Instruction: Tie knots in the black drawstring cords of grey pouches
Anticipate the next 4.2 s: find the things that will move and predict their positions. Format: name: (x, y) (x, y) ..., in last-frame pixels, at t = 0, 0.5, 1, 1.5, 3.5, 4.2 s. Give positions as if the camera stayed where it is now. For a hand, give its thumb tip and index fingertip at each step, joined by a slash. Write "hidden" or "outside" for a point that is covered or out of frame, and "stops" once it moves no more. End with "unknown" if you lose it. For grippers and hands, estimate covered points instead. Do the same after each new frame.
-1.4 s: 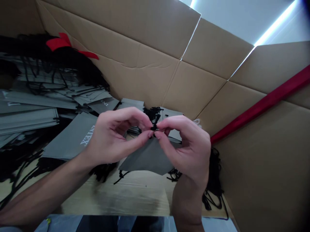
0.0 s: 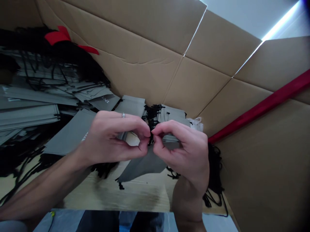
grey pouch with black drawstring: (144, 164) (151, 163) (152, 161) (143, 169) (156, 157) (155, 165)
left hand: (146, 137)/(148, 139) (150, 139)/(149, 140) (148, 139)/(153, 138) (147, 138)/(149, 139) (152, 149)/(154, 145) (153, 142)/(154, 145)
right hand: (159, 135)/(153, 138) (158, 139)/(156, 137) (159, 132)/(154, 135) (160, 137)/(158, 141) (166, 135)/(160, 143) (168, 139)/(166, 144)

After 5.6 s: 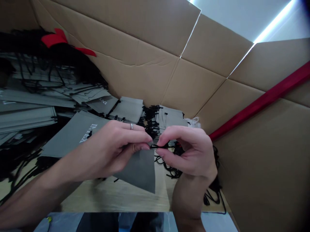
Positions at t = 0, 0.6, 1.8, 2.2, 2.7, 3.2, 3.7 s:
grey pouch with black drawstring: (137, 169) (132, 182) (113, 214) (129, 165) (124, 177) (108, 194) (94, 201)
left hand: (143, 142)/(149, 152) (143, 153)/(142, 162) (137, 170)/(123, 184) (142, 144)/(130, 154) (152, 134)/(139, 148) (146, 144)/(125, 154) (142, 147)/(126, 165)
right hand: (154, 150)/(159, 150) (159, 166)/(162, 137) (156, 176)/(153, 173) (165, 133)/(149, 131) (158, 131)/(150, 131) (157, 129)/(149, 139) (146, 147)/(147, 142)

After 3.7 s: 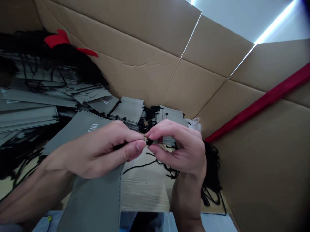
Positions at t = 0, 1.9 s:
grey pouch with black drawstring: (94, 198) (93, 206)
right hand: (146, 146)/(148, 141) (152, 139)/(140, 139)

